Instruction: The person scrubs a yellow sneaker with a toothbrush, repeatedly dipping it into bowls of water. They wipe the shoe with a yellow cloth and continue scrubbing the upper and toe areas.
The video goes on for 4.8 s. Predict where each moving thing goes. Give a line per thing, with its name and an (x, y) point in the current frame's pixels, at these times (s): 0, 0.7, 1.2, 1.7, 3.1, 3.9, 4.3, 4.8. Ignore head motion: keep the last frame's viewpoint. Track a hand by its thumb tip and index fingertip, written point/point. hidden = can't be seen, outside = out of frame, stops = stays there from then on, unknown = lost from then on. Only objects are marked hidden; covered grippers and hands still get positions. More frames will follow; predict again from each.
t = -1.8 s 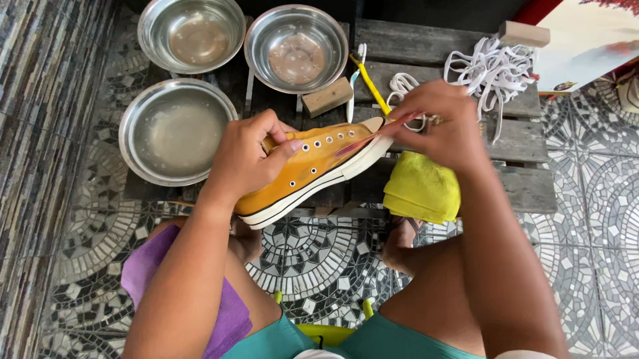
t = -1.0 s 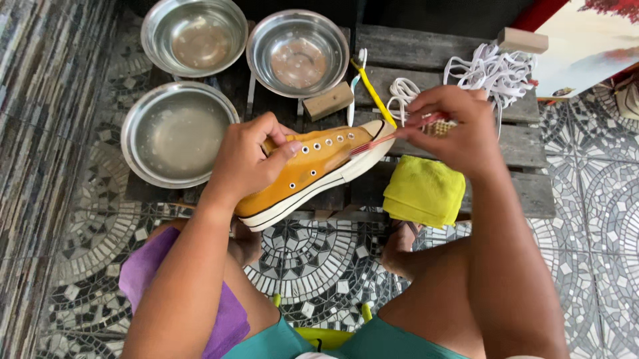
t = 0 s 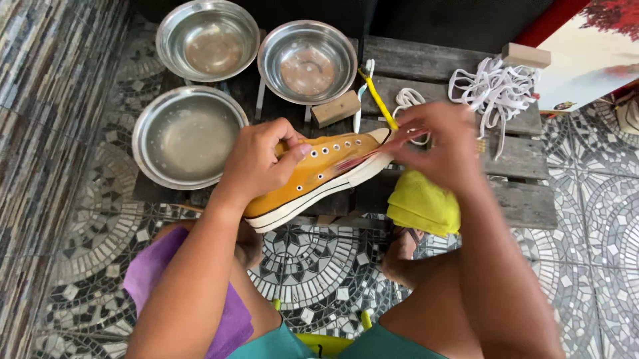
red toothbrush: (382, 149) (405, 137) (415, 132) (394, 142) (385, 146) (395, 145) (408, 135) (400, 138)
right hand: (391, 148)/(401, 115) (403, 139)/(417, 110) (413, 133)/(428, 108) (392, 144)/(405, 122) (383, 145)/(401, 128) (393, 144)/(412, 129) (409, 135)/(427, 120) (398, 138)/(417, 123)

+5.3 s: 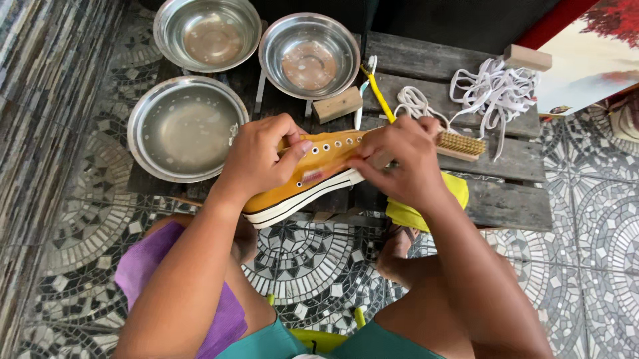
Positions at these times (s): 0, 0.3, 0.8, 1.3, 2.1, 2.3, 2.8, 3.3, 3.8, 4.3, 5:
red toothbrush: (349, 162) (350, 156) (358, 162) (371, 146) (360, 159) (362, 156) (346, 162) (350, 168) (398, 140) (416, 131) (390, 145)
right hand: (348, 159)/(361, 154) (349, 151)/(358, 153) (356, 162)/(369, 149) (373, 145)/(389, 133) (358, 161)/(372, 149) (362, 153)/(379, 142) (342, 159)/(358, 149) (350, 164)/(363, 156) (395, 143)/(414, 124) (419, 131)/(445, 109) (392, 143)/(410, 125)

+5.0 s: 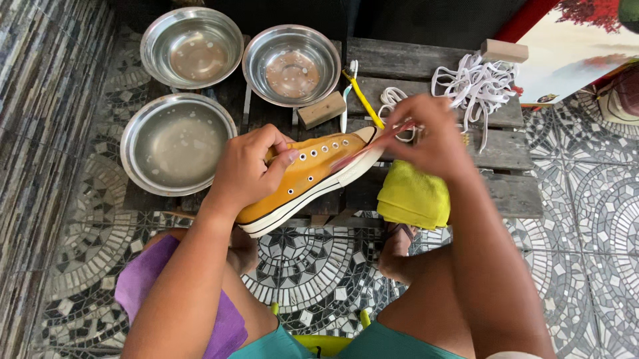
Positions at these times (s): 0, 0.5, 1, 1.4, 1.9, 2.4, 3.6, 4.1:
yellow canvas sneaker: (310, 178) (323, 179) (325, 172) (321, 172) (322, 176) (315, 176) stops
red toothbrush: (373, 146) (442, 128) (434, 115) (423, 118) (379, 96) (344, 97) (332, 60) (339, 55)
left hand: (294, 152)/(282, 156) (322, 166)/(304, 161) (330, 164)/(312, 166) (329, 175)/(316, 176) (310, 162)/(299, 151) (307, 157)/(296, 153) (327, 189)/(320, 166) (322, 178)/(320, 159)
right hand: (375, 145)/(390, 126) (440, 131)/(467, 106) (437, 114)/(460, 103) (428, 120)/(448, 113) (391, 98)/(397, 108) (363, 107)/(364, 96) (341, 67)/(357, 60) (351, 69)/(362, 65)

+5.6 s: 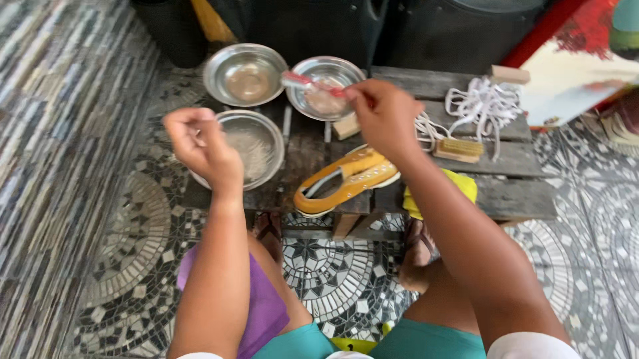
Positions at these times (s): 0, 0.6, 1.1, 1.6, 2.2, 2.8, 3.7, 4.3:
yellow canvas sneaker: (348, 182) (366, 167) (341, 185) stops
red toothbrush: (327, 89) (441, 130) (426, 148) (411, 152) (412, 150) (411, 149) (417, 158) (395, 169)
left hand: (205, 111)/(201, 113) (380, 182)/(374, 165) (344, 168)/(333, 163) stops
right hand: (349, 93)/(348, 93) (454, 131)/(457, 127) (433, 147)/(439, 145) (411, 151)/(427, 144) (413, 151)/(427, 143) (413, 149)/(423, 140) (420, 160)/(435, 139) (395, 169)/(411, 152)

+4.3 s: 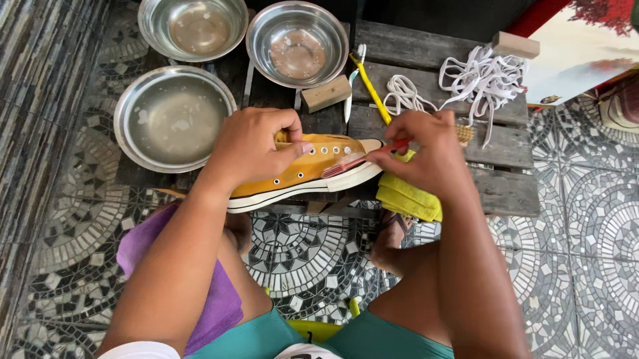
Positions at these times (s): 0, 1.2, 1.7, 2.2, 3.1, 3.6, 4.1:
red toothbrush: (367, 157) (384, 134) (364, 145) (388, 150) (373, 158) (397, 140) (370, 151)
right hand: (368, 156)/(388, 138) (382, 139)/(402, 123) (363, 147)/(378, 138) (386, 150)/(406, 142) (371, 158)/(387, 150) (396, 139)/(413, 131) (372, 152)/(386, 144)

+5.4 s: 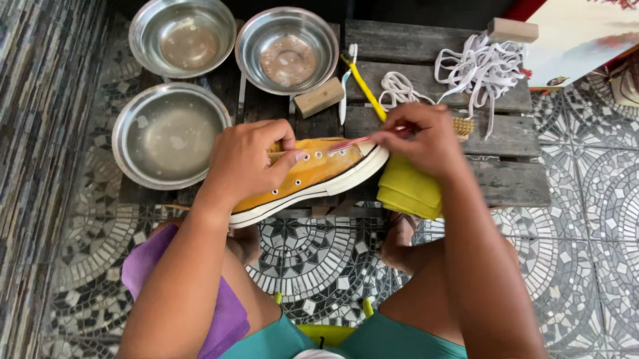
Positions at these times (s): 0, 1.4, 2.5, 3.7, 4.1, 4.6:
red toothbrush: (372, 138) (367, 149) (366, 146) (366, 146) (377, 136) (392, 135)
right hand: (368, 143)/(381, 136) (371, 151)/(393, 154) (371, 148)/(392, 151) (371, 149)/(392, 152) (383, 142)/(405, 138) (393, 133)/(409, 129)

